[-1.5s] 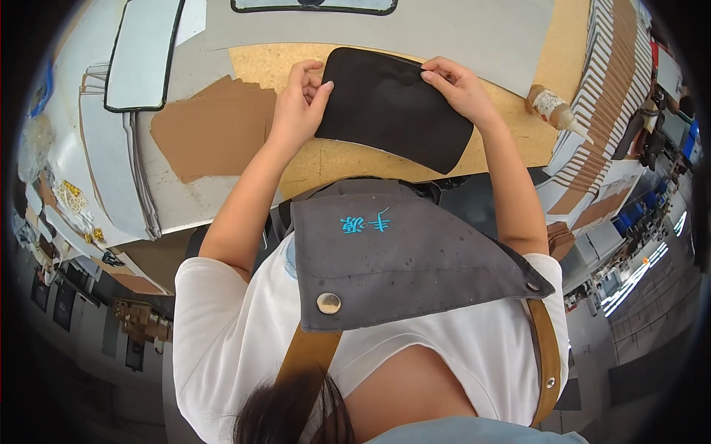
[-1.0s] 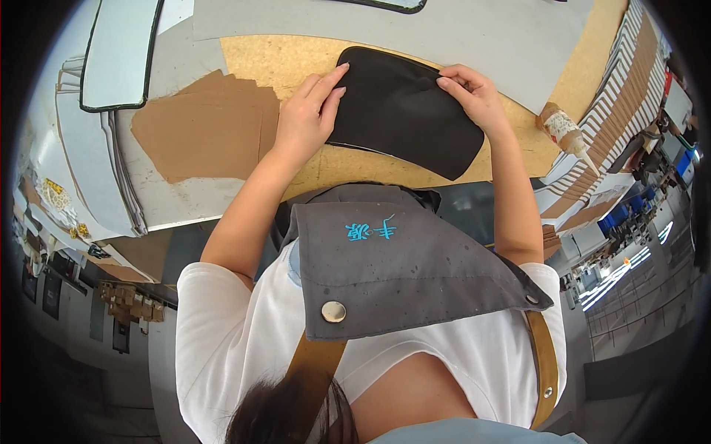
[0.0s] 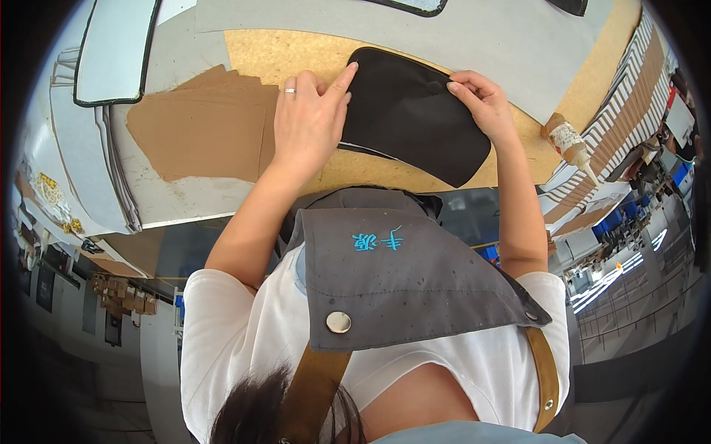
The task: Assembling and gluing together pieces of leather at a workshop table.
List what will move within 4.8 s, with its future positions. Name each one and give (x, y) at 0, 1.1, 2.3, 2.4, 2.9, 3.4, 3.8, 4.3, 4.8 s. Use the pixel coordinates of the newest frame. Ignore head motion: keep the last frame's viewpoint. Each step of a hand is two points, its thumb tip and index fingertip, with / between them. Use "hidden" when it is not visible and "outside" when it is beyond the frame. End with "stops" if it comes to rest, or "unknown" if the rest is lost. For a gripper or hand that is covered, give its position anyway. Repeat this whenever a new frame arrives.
left hand: (337, 102)/(346, 70) (373, 103)/(393, 69) (387, 98)/(413, 73) (398, 108)/(425, 84) (414, 111)/(442, 93) (422, 106)/(454, 93) (431, 115)/(457, 99) (431, 111)/(457, 100) (437, 112)/(462, 97)
right hand: (450, 86)/(448, 85) (441, 85)/(438, 85) (455, 96)/(458, 96) (456, 95)/(458, 96) (463, 113)/(466, 118) (461, 107)/(457, 117) (462, 112)/(457, 119) (464, 98)/(458, 107) (454, 119)/(446, 128)

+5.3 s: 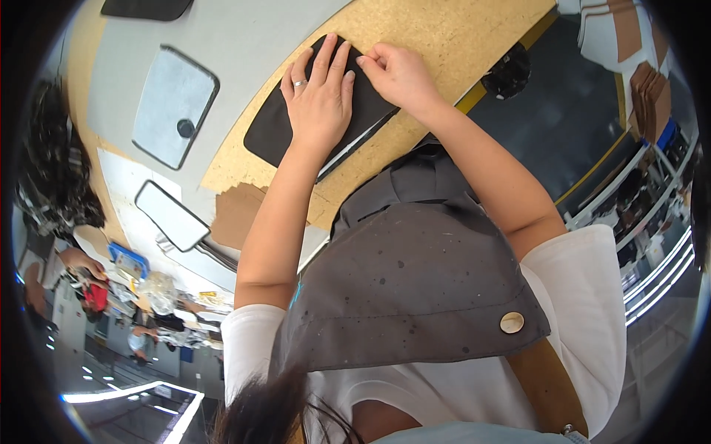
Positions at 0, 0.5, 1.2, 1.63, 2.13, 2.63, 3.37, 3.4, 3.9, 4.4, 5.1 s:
black leather piece with white lining: (320, 109) (337, 98) (336, 82) (268, 108) (318, 78) (328, 74) (387, 134) (389, 131) (396, 138) stops
left hand: (348, 75)/(340, 45) (314, 110)/(281, 94) (250, 155)/(218, 144) (229, 150)/(251, 115) (281, 114)/(294, 98) (284, 124)/(303, 96) (334, 149)/(315, 129) (337, 150)/(323, 132) (348, 156)/(339, 148) (343, 157)/(336, 142) (345, 155)/(334, 137)
right hand: (360, 61)/(371, 66) (387, 38)/(400, 49) (380, 38)/(389, 36) (347, 104)/(336, 85) (366, 95)/(336, 92) (346, 118)/(307, 116) (338, 124)/(323, 111) (339, 122)/(330, 107) (358, 124)/(361, 113) (358, 124)/(361, 110) (356, 122)/(363, 107)

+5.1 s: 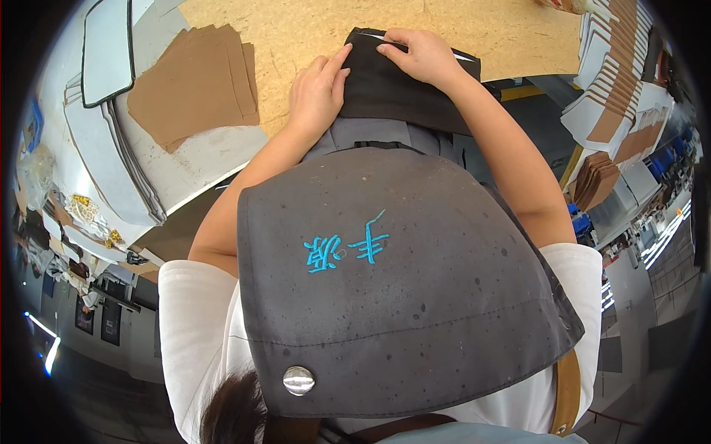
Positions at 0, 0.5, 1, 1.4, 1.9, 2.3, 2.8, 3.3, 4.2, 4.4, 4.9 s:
black leather piece with white lining: (405, 82) (406, 83) (406, 84) (402, 80) (377, 73) (379, 72) stops
left hand: (345, 72)/(351, 47) (346, 72)/(358, 47) (340, 71)/(352, 45) (353, 72)/(367, 44) (357, 72)/(372, 42) (362, 74)/(375, 41) (371, 73)/(385, 41) (394, 78)/(412, 53) (404, 73)/(429, 50) (406, 71)/(428, 51) (407, 73)/(429, 56)
right hand: (379, 48)/(388, 43) (378, 50)/(382, 44) (414, 58)/(421, 53) (408, 48)/(414, 46) (379, 37)/(392, 33) (420, 51)/(427, 43) (418, 50)/(426, 44) (441, 57)/(442, 59) (439, 56)/(437, 57) (438, 56)/(436, 58) (445, 55)/(447, 62)

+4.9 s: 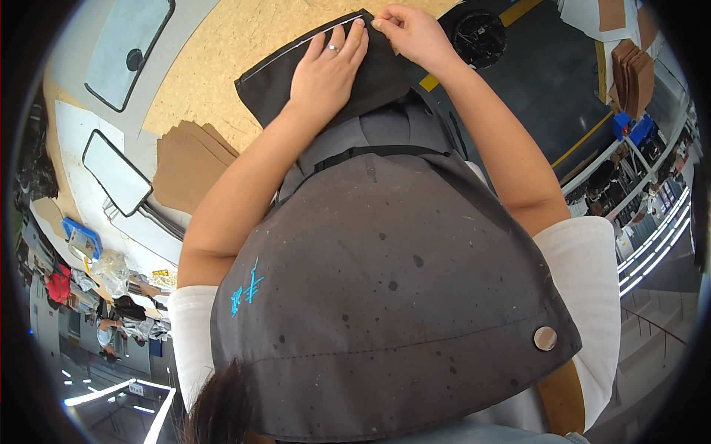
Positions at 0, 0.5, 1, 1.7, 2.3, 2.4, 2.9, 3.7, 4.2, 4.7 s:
left hand: (355, 61)/(363, 32) (355, 61)/(362, 32) (356, 62)/(363, 32) (358, 55)/(363, 26) (365, 50)/(372, 22) (362, 52)/(371, 25) (356, 61)/(364, 32) stops
right hand: (379, 21)/(390, 25) (378, 17)/(386, 16) (373, 15)/(377, 13) (372, 16)/(375, 12) (398, 8)/outside (399, 9)/outside (374, 15)/(377, 18) (373, 8)/(378, 0) (393, 26)/(378, 11) (391, 32)/(370, 12)

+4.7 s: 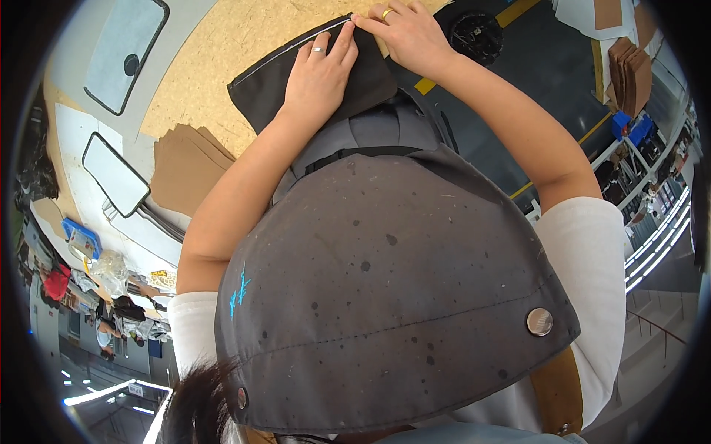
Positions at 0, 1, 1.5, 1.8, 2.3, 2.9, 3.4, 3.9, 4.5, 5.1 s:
black leather piece with white lining: (311, 75) (313, 72) (315, 74) (288, 57) (171, 161) (154, 140) (178, 104) (163, 123) (88, 164) (230, 251)
left hand: (343, 61)/(351, 35) (342, 61)/(346, 37) (309, 69)/(305, 41) (291, 104)/(274, 71) (138, 198)/(121, 182) (99, 177)/(87, 152) (77, 141)/(50, 110) (81, 137)/(72, 119) (57, 197)/(36, 190) (97, 284)/(86, 225)
right hand: (382, 33)/(361, 14) (389, 15)/outside (371, 68)/(380, 84) (330, 59)/(333, 70) (247, 45)/(210, 24) outside unknown

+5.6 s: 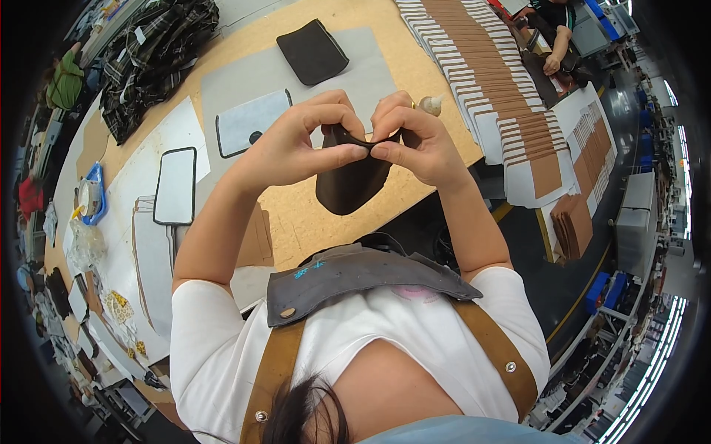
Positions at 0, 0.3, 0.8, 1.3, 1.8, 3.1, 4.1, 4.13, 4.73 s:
black leather piece with white lining: (353, 175) (354, 183) (349, 176) (332, 169) (334, 177) (316, 173) (315, 153) (315, 154) (319, 161)
left hand: (357, 157)/(353, 145) (362, 164)/(357, 155) (361, 162)/(352, 154) (349, 158)/(338, 148) (343, 159)/(338, 154) (340, 145)/(334, 144) (285, 153)/(295, 129) stops
right hand: (372, 157)/(379, 146) (374, 164)/(380, 155) (377, 165)/(383, 154) (368, 156)/(375, 150) (374, 161)/(382, 153) (353, 158)/(357, 152) (373, 136)/(377, 113) (368, 133)/(371, 108) (358, 137)/(355, 131)

